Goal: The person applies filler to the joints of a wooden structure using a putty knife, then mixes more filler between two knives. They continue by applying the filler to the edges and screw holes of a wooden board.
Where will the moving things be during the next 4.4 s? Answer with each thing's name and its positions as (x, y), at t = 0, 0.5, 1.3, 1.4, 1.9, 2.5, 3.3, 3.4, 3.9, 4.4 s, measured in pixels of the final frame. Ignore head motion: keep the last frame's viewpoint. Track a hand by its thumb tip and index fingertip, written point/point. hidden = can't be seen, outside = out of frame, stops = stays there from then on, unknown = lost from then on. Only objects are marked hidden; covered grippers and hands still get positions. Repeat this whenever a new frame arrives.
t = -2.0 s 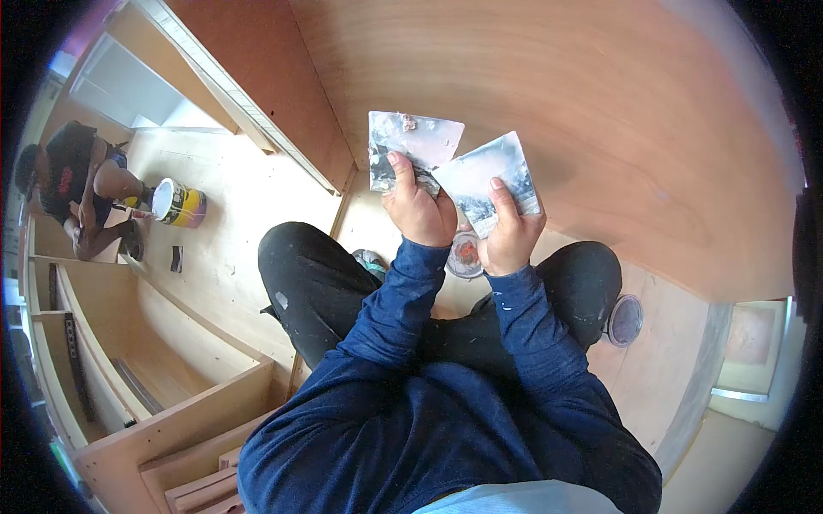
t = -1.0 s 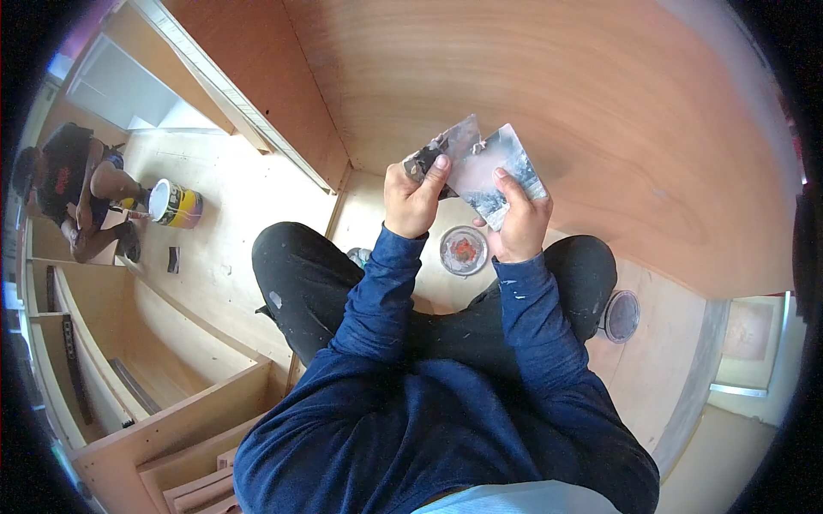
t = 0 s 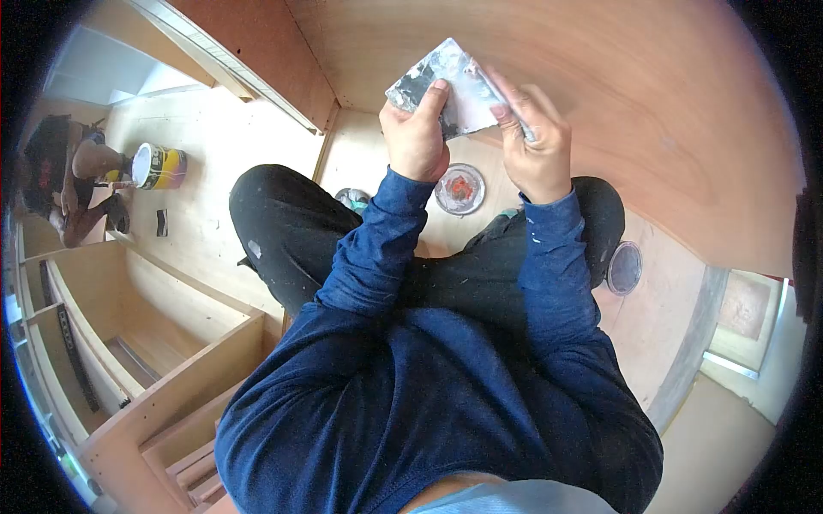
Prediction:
square metal putty scraper: (445, 89) (429, 73) (497, 107) (485, 96) (454, 83) (512, 106) (486, 89) (478, 100) (453, 88) (441, 89)
square metal putty scraper: (504, 100) (531, 117) (577, 107) (604, 114) (727, 305) (586, 150) (640, 272) (608, 275) (642, 267) hidden
left hand: (438, 82)/(442, 72) (414, 70)/(412, 56) (469, 82)/(481, 100) (455, 71)/(477, 94) (416, 60)/(439, 58) (496, 100)/(507, 93) (471, 80)/(477, 76) (466, 90)/(475, 86) (451, 83)/(451, 80) (440, 81)/(437, 77)
right hand: (496, 104)/(495, 68) (527, 120)/(528, 100) (590, 105)/(577, 92) (617, 119)/(602, 101) (720, 301)/(725, 309) (569, 195)/(586, 159) (631, 276)/(638, 268) (602, 285)/(607, 275) (649, 270)/(653, 267) (611, 256)/(612, 251)

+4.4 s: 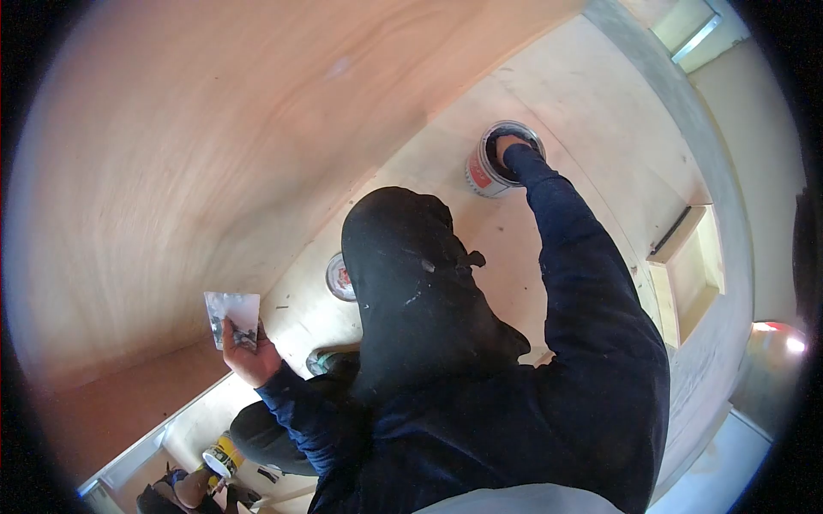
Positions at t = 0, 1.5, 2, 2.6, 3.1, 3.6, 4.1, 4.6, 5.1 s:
square metal putty scraper: (233, 319) (486, 135) (504, 140) (468, 134) (448, 131) (193, 359) (183, 377) (179, 381) (175, 373)
square metal putty scraper: hidden (578, 133) (554, 166) (518, 159) (521, 162) (457, 137) (333, 289) hidden hidden
left hand: (224, 324)/(224, 315) (460, 121)/(478, 119) (475, 133)/(489, 130) (457, 141)/(460, 132) (412, 138)/(424, 120) (180, 372)/(173, 350) (166, 391)/(164, 364) (168, 393)/(169, 366) (169, 380)/(166, 365)
right hand: (504, 155)/(501, 147) (587, 148)/(584, 129) (556, 166)/(553, 142) (542, 184)/(519, 151) (519, 177)/(502, 159) (459, 155)/(463, 119) (336, 295)/(335, 285) (358, 283)/(358, 277) (366, 293)/(364, 288)

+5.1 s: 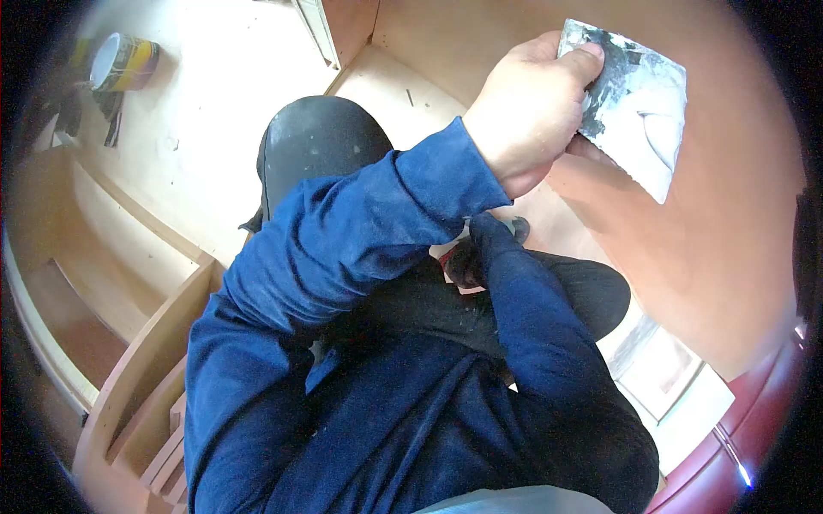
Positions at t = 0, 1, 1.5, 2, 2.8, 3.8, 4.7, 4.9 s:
square metal putty scraper: (625, 103) (588, 70) (576, 114) (573, 141) (592, 181) (583, 121) (579, 156) (597, 189)
square metal putty scraper: hidden (503, 157) (639, 214) (646, 228) (642, 244) (641, 213) (633, 239) (615, 222)
left hand: (592, 48)/(618, 66) (544, 21)/(581, 31) (548, 88)/(572, 85) (559, 115)/(571, 100) (593, 160)/(601, 141) (547, 110)/(558, 80) (560, 152)/(577, 133) (587, 172)/(600, 149)
right hand: (458, 200)/(457, 193) (510, 174)/(507, 140) (632, 229)/(657, 196) (632, 249)/(642, 229) (628, 269)/(642, 257) (636, 228)/(647, 206) (608, 266)/(642, 268) (598, 246)/(621, 235)

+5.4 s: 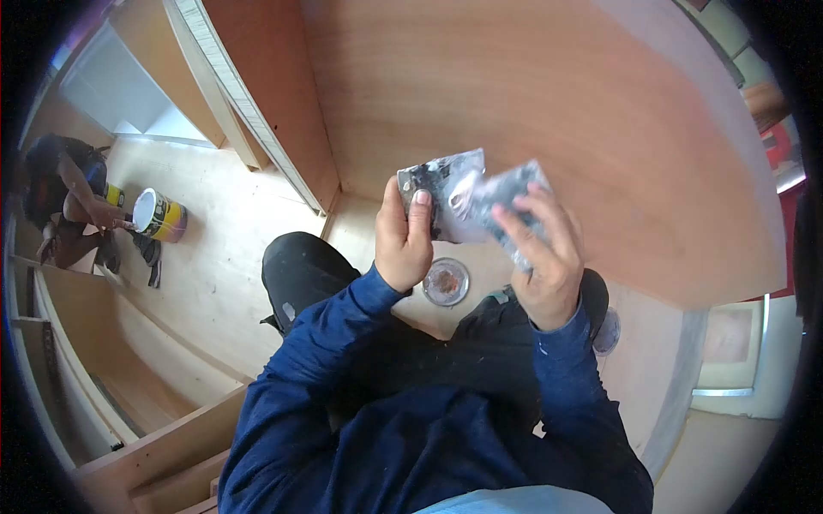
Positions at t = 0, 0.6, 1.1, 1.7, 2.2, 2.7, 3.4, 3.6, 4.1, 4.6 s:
square metal putty scraper: (442, 194) (428, 180) (458, 220) (445, 196) (451, 205) (426, 180) (471, 224) (451, 207) stops
square metal putty scraper: (512, 208) (532, 206) (514, 207) (503, 222) (513, 214) (539, 220) (552, 186) (487, 220) (510, 217) (500, 219)
left hand: (422, 193)/(427, 187) (401, 187)/(406, 172) (447, 223)/(440, 213) (419, 190)/(428, 174) (431, 204)/(432, 195) (396, 185)/(399, 171) (458, 220)/(455, 214) (432, 198)/(435, 180) (427, 201)/(432, 193) (428, 201)/(435, 188)
right hand: (523, 241)/(499, 213) (529, 229)/(526, 204) (534, 224)/(536, 207) (522, 241)/(509, 215) (522, 243)/(500, 219) (550, 228)/(546, 212) (546, 215)/(550, 198) (503, 252)/(505, 220) (535, 254)/(519, 220) (517, 251)/(491, 224)

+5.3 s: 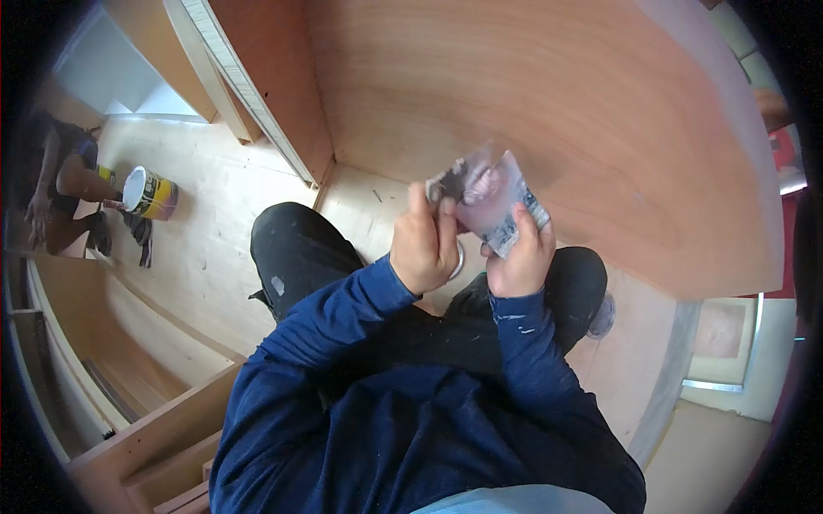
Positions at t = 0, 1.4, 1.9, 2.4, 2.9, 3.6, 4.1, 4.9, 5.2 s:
square metal putty scraper: (458, 181) (445, 181) (451, 175) (450, 188) (452, 190) (429, 167) (476, 216) (450, 187) (453, 193)
square metal putty scraper: (503, 206) (498, 201) (500, 218) (484, 211) (520, 209) (535, 215) (548, 189) (515, 209) (508, 205)
left hand: (448, 199)/(440, 192) (423, 174)/(431, 160) (432, 191)/(429, 181) (432, 181)/(444, 170) (435, 181)/(439, 174) (407, 168)/(407, 147) (450, 206)/(448, 193) (431, 181)/(435, 169) (442, 188)/(446, 181)
right hand: (511, 209)/(516, 198) (515, 230)/(496, 197) (514, 224)/(518, 206) (497, 236)/(492, 214) (535, 240)/(512, 211) (543, 226)/(540, 209) (549, 201)/(559, 187) (531, 240)/(508, 203) (532, 234)/(505, 201)

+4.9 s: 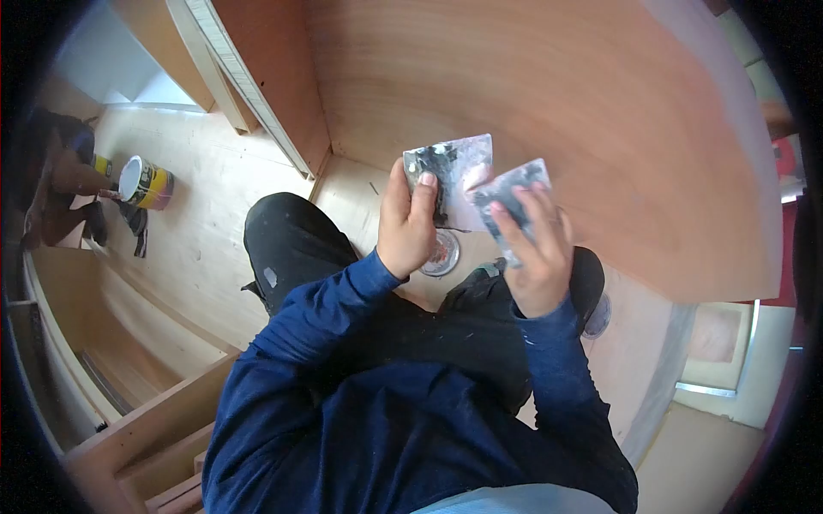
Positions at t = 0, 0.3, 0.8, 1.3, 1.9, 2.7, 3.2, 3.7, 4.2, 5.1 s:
square metal putty scraper: (447, 181) (451, 188) (425, 161) (473, 215) (448, 176) (440, 175) (435, 166) (469, 200) (443, 178) (435, 188)
square metal putty scraper: (513, 206) (507, 202) (530, 209) (540, 195) (528, 213) (499, 218) (504, 222) (568, 188) (508, 181) (497, 193)
left hand: (428, 174)/(433, 163) (438, 182)/(443, 175) (399, 163)/(402, 150) (457, 211)/(448, 198) (421, 170)/(426, 147) (417, 169)/(422, 157) (415, 173)/(412, 161) (444, 192)/(443, 178) (423, 180)/(421, 167) (418, 181)/(425, 166)
right hand: (529, 237)/(507, 200) (530, 232)/(503, 197) (539, 219)/(534, 207) (536, 209)/(546, 194) (533, 243)/(518, 204) (513, 235)/(495, 198) (519, 235)/(520, 218) (562, 206)/(580, 187) (516, 203)/(521, 182) (516, 229)/(494, 200)

